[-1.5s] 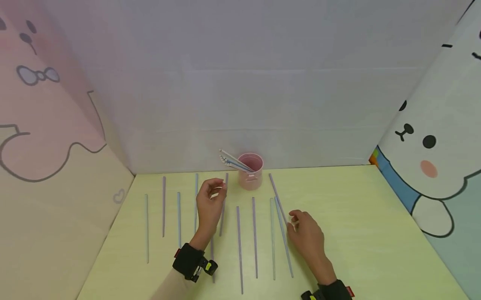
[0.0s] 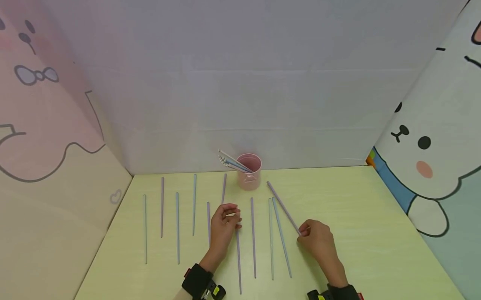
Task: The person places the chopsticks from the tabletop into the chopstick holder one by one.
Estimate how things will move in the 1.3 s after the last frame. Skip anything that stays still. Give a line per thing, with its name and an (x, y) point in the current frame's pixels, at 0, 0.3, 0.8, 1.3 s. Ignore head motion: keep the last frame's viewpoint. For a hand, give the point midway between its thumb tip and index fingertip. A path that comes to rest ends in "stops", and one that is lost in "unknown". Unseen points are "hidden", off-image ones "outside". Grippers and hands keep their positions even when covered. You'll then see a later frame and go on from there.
purple chopstick: (285, 209) (276, 208) (252, 219) (245, 218)
right hand: (300, 236) (293, 238) (275, 246) (271, 246)

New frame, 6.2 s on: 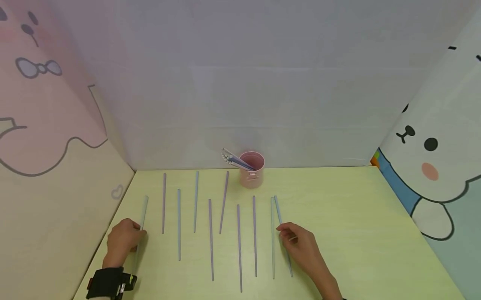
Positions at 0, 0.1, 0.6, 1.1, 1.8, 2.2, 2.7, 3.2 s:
pale green chopstick: (141, 232) (143, 232) (177, 232) (216, 220) (248, 228) (254, 221) (270, 187) (268, 165)
left hand: (140, 231) (142, 230) (172, 224) (213, 227) (246, 235) (241, 233) (198, 227) (159, 225)
right hand: (279, 234) (277, 234) (259, 235) (247, 232) (246, 228) (253, 219) (269, 187) (267, 165)

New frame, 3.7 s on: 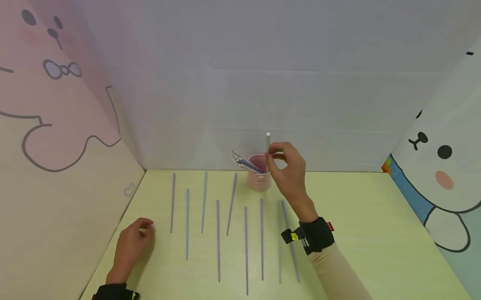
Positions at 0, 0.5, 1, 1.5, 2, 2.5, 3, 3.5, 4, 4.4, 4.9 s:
pale green chopstick: (268, 152) (262, 163) hidden hidden hidden hidden hidden hidden hidden hidden hidden
purple chopstick: (173, 203) (173, 203) (173, 203) (173, 203) (168, 203) (164, 213) (178, 212) (207, 218) (233, 217) (245, 216) (257, 200)
left hand: (153, 225) (160, 218) (167, 213) (169, 207) (161, 214) (160, 223) (174, 223) (201, 232) (226, 234) (241, 233) (234, 222)
right hand: (268, 152) (261, 162) (259, 173) (264, 186) (264, 195) (259, 200) (255, 203) (238, 213) (240, 207) (245, 206) (256, 191)

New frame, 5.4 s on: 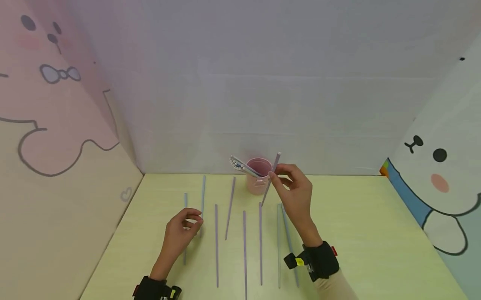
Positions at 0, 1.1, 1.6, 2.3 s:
purple chopstick: (271, 179) (268, 163) (262, 167) hidden
left hand: (201, 219) (181, 231) (178, 237) (179, 239)
right hand: (271, 173) (268, 160) (262, 167) (258, 176)

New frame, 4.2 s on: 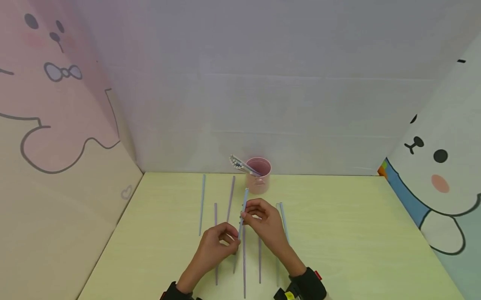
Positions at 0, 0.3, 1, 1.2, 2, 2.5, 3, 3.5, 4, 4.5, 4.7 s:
light blue chopstick: (240, 230) (242, 229) (277, 190) (285, 173) (278, 160) (271, 159) (263, 168) hidden hidden hidden hidden
light blue chopstick: (202, 205) (202, 205) (202, 205) (202, 205) (199, 205) (193, 210) (192, 213) (196, 215) (229, 226) (245, 223) (250, 225)
left hand: (239, 240) (241, 239) (211, 223) (203, 217) (196, 208) (187, 216) (189, 221) (194, 222) (226, 234) (241, 235) (246, 237)
right hand: (242, 211) (244, 211) (282, 178) (291, 164) (281, 156) (273, 156) (265, 167) (267, 176) (257, 195) (250, 208) (252, 208)

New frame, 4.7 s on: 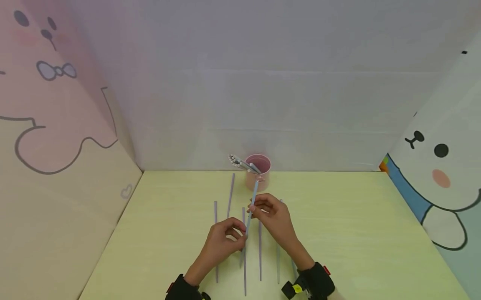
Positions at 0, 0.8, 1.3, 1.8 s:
light blue chopstick: (249, 223) (271, 198) (283, 166) (282, 151)
left hand: (246, 235) (237, 238) (221, 236) (210, 234)
right hand: (252, 206) (276, 183) (287, 159) (284, 144)

